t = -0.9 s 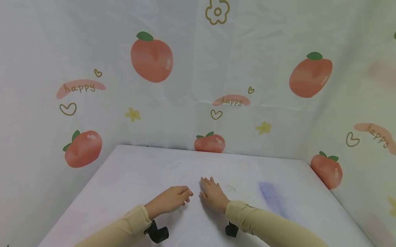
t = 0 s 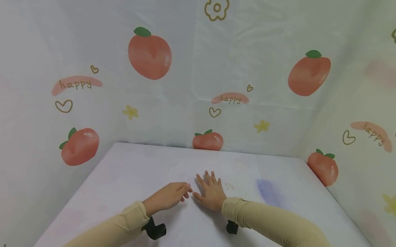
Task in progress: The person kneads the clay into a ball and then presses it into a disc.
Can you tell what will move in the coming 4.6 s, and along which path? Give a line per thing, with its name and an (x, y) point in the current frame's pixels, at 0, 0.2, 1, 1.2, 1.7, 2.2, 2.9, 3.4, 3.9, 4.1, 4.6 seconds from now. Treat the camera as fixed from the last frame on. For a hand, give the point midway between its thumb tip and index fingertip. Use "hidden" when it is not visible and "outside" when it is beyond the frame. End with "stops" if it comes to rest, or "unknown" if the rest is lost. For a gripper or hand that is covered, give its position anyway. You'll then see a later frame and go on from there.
left hand: (189, 192) (187, 193) (181, 198) (181, 198) (182, 198) (181, 199) (181, 201) (183, 199) stops

